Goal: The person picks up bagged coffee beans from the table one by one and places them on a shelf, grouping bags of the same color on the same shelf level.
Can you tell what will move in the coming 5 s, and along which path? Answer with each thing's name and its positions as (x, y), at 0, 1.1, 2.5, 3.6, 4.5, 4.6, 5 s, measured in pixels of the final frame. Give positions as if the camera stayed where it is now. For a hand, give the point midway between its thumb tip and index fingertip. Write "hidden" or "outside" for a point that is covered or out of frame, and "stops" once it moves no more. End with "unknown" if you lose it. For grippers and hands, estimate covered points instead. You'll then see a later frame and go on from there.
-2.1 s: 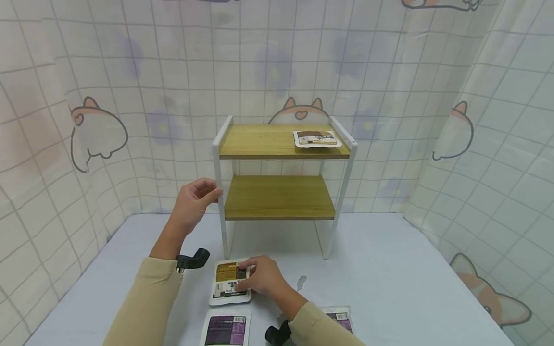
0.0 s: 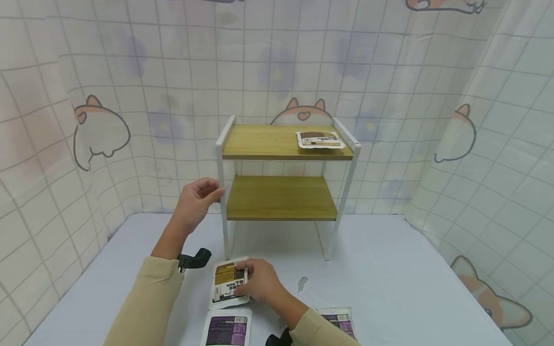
white coffee bag with yellow-brown label: (230, 283) (230, 282) (233, 275) (244, 264) (249, 249) (250, 248) (253, 241)
right hand: (237, 276) (236, 276) (240, 272) (251, 261) (256, 247) (257, 246) (259, 239)

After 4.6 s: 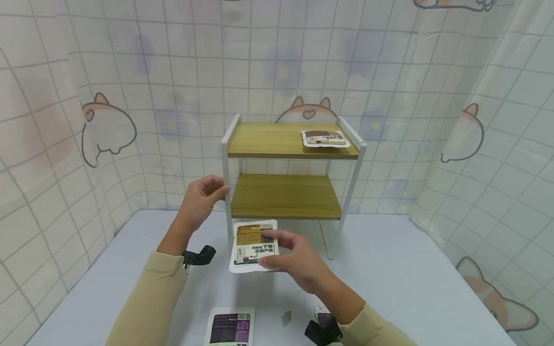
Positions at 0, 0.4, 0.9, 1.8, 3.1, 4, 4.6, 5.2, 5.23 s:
white coffee bag with yellow-brown label: (255, 246) (257, 239) (257, 230) (256, 203) (256, 166) (257, 156) (257, 151) stops
right hand: (261, 244) (264, 237) (265, 229) (265, 202) (263, 164) (262, 156) (264, 150) stops

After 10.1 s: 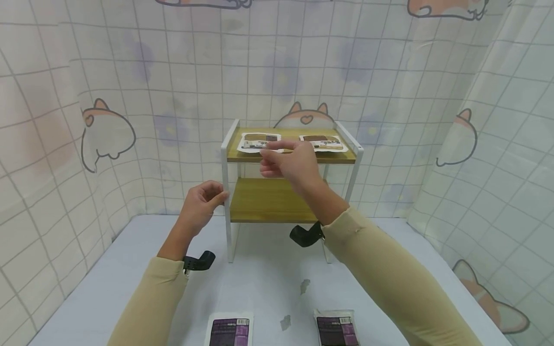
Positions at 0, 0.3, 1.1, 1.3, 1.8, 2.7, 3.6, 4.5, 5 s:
right hand: (262, 151) (265, 156) (280, 191) (283, 198) (300, 224) (319, 261) (331, 285) (337, 305) (336, 318)

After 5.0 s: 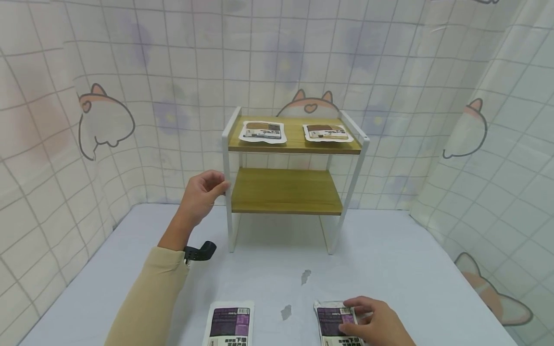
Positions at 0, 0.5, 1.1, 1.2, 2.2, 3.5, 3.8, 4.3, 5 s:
right hand: (337, 310) (336, 318) (335, 319) (336, 320) stops

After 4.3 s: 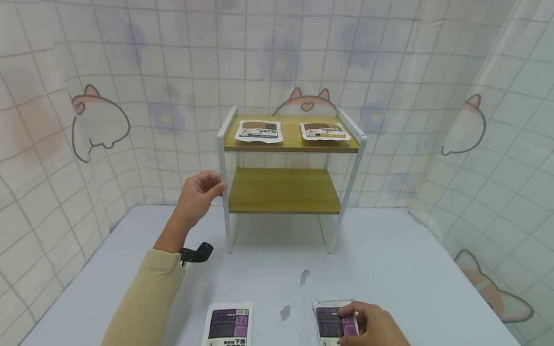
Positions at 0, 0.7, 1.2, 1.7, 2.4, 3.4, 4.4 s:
white coffee bag with purple label: (337, 326) (337, 326) (332, 322) (329, 313) (323, 292) (320, 258) (317, 233)
right hand: (337, 323) (336, 324) (334, 317) (328, 304) (322, 285) (321, 253) (318, 228)

